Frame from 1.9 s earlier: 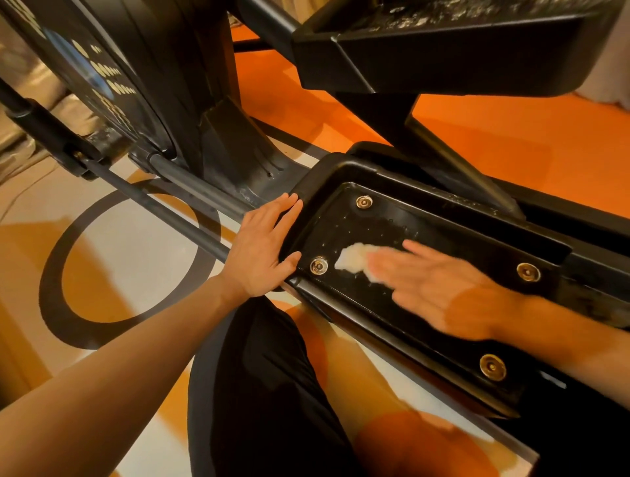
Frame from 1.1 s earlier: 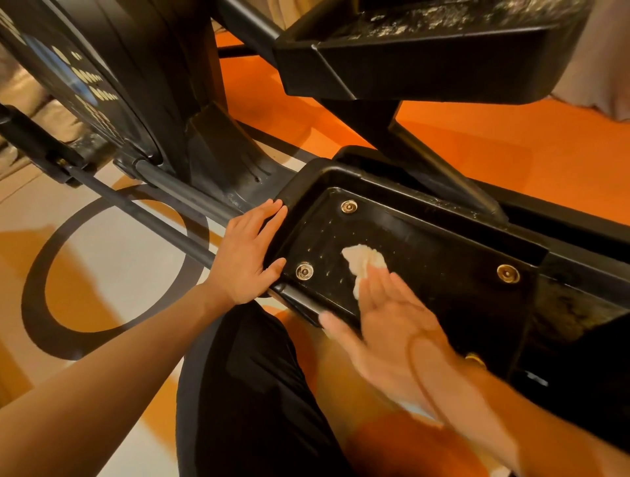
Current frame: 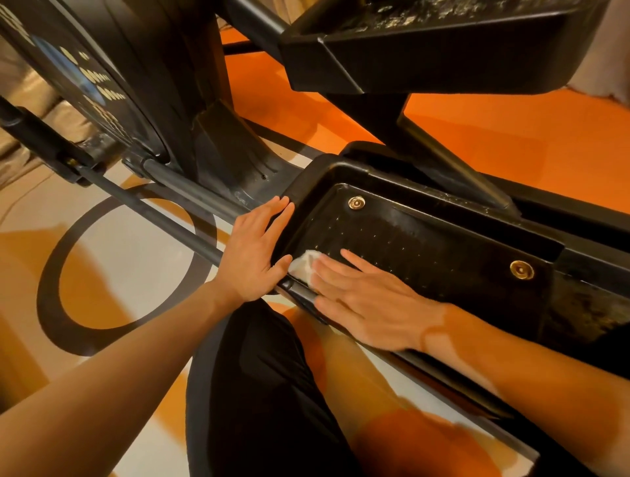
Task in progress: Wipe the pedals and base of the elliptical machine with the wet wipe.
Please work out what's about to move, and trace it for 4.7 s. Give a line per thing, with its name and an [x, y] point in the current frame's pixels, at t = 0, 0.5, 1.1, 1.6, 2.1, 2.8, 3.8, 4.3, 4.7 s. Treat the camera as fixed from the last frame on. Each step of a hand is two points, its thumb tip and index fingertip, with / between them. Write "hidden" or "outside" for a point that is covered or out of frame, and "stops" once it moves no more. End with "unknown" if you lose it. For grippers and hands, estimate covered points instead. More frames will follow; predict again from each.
white wet wipe: [306, 267] [367, 203] [349, 194] [338, 192] [297, 246] [427, 239] [409, 187] [490, 218] [403, 189]
left hand: [298, 245]/[292, 206] [297, 244]/[291, 206] [298, 244]/[291, 205] [299, 244]/[291, 206] [299, 242]/[291, 205] [300, 244]/[292, 207] [321, 260]/[307, 206] stops
right hand: [318, 299]/[307, 268] [361, 225]/[378, 202] [342, 213]/[357, 193] [324, 204]/[343, 186] [286, 271]/[286, 244] [424, 257]/[431, 217] [435, 207]/[409, 176] [505, 242]/[493, 207] [427, 200]/[407, 174]

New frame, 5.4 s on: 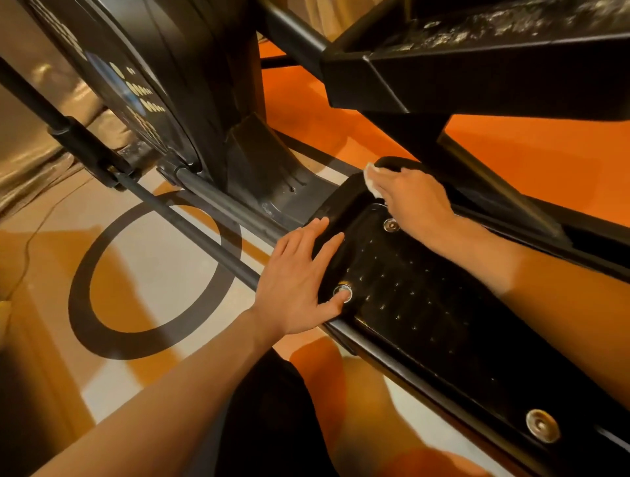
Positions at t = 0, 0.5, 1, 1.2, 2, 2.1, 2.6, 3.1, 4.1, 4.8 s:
white wet wipe: [373, 180] [541, 251] [339, 183] [336, 193] [345, 196] [343, 199] [333, 255] [303, 250] [344, 198] [310, 234]
left hand: [349, 286]/[338, 240] [353, 286]/[339, 247] [353, 281]/[338, 236] [353, 279]/[339, 235] [359, 285]/[340, 235] [358, 282]/[337, 226] [327, 287]/[329, 235] [319, 292]/[329, 234] [367, 246]/[349, 184] [317, 289]/[315, 222]
right hand: [389, 192]/[372, 166] [544, 251]/[534, 250] [345, 198]/[331, 188] [349, 209]/[328, 185] [349, 223]/[331, 197] [341, 222]/[327, 200] [328, 300]/[344, 258] [335, 326]/[363, 272] [335, 324]/[366, 275] [336, 322]/[366, 277]

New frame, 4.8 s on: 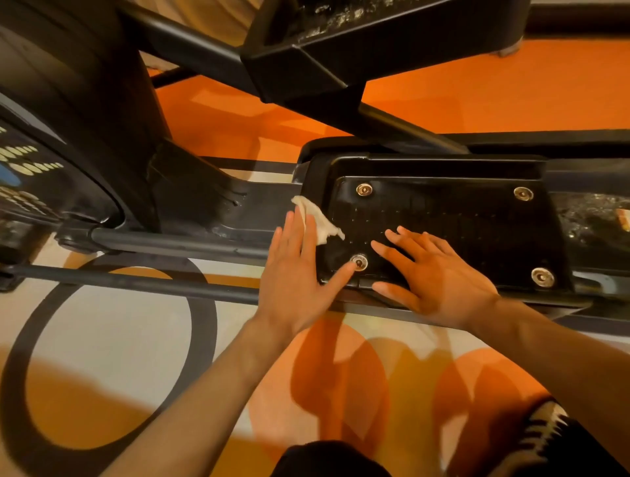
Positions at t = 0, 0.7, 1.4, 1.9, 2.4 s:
white wet wipe: [316, 220] [343, 280] [373, 288] [342, 284] [362, 282]
left hand: [353, 261]/[308, 211] [373, 354]/[341, 262] [385, 346]/[371, 269] [333, 320]/[336, 256] [337, 318]/[334, 251]
right hand: [381, 282]/[373, 239] [375, 284]/[372, 239] [380, 286]/[378, 243] [347, 329]/[351, 276] [330, 316]/[339, 261]

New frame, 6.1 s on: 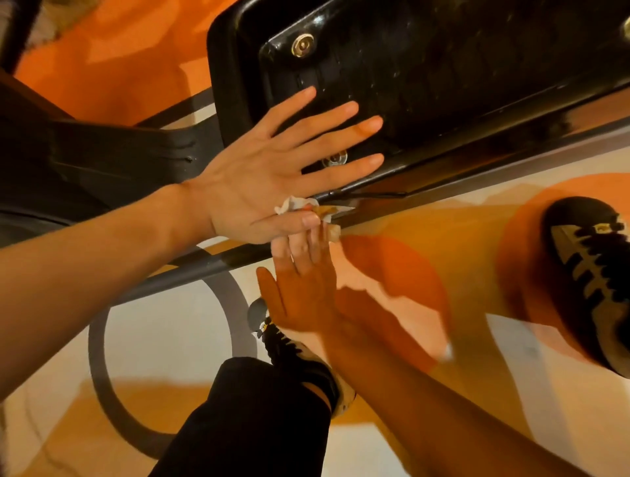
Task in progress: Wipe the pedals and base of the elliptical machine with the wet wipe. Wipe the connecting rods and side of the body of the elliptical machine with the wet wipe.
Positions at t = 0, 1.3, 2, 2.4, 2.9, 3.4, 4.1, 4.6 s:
white wet wipe: [306, 214] [528, 109] [448, 143] [249, 216] [218, 246] [254, 244] [215, 260] [220, 257]
left hand: [336, 208]/[373, 149] [335, 188]/[365, 143] [329, 195]/[314, 131] [217, 255]/[207, 217] [219, 282]/[215, 248] [188, 324]/[186, 269] [173, 329]/[164, 275] [188, 333]/[169, 272]
right hand: [272, 247]/[278, 219] [462, 158]/[518, 101] [417, 161]/[432, 123] [217, 230]/[243, 194] [207, 251]/[229, 240] [241, 295]/[242, 243] [199, 312]/[204, 258] [198, 309]/[212, 251]

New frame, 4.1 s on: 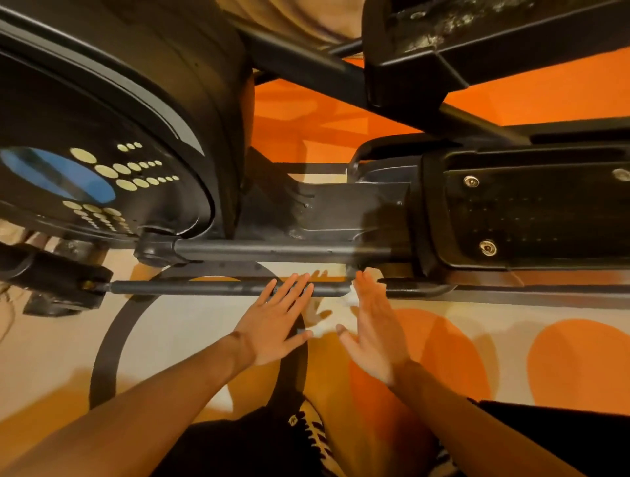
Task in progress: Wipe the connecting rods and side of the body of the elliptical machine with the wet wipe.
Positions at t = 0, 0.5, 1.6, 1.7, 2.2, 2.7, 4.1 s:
white wet wipe: [364, 285] [369, 284] [392, 287] [394, 292] [400, 285] [379, 287] [360, 292]
left hand: [314, 328]/[311, 284] [322, 336]/[313, 282] [326, 279]/[311, 265] [328, 277]/[313, 264] [331, 278]/[314, 266] [324, 279]/[309, 266] [381, 310]/[379, 276]
right hand: [335, 321]/[350, 281] [339, 318]/[357, 278] [378, 320]/[390, 283] [385, 315]/[406, 284] [374, 322]/[394, 284] [359, 317]/[377, 276] [388, 301]/[382, 273]

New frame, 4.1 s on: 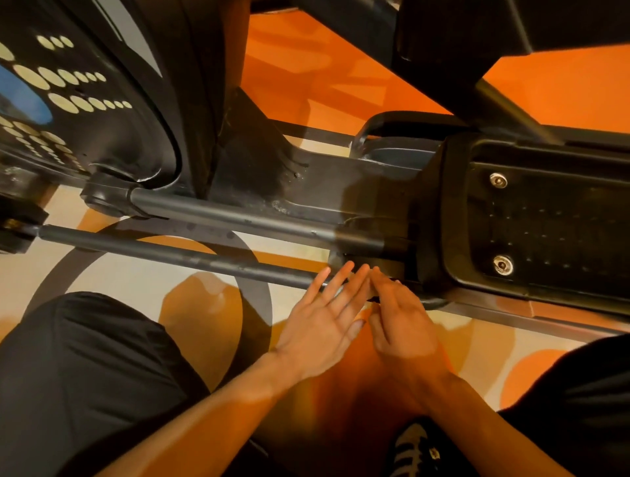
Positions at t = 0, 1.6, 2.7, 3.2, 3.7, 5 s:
white wet wipe: [340, 290] hidden [195, 248] [168, 242] [143, 239] [57, 225]
left hand: [361, 316]/[366, 275] [286, 297]/[263, 257] [216, 281]/[197, 248] [190, 277]/[173, 240] [147, 271]/[143, 230] [98, 247]/[70, 223]
right hand: [371, 307]/[370, 272] [324, 296]/[292, 276] [309, 296]/[278, 273] [278, 300]/[246, 272] [259, 296]/[232, 267] [268, 311]/[239, 267]

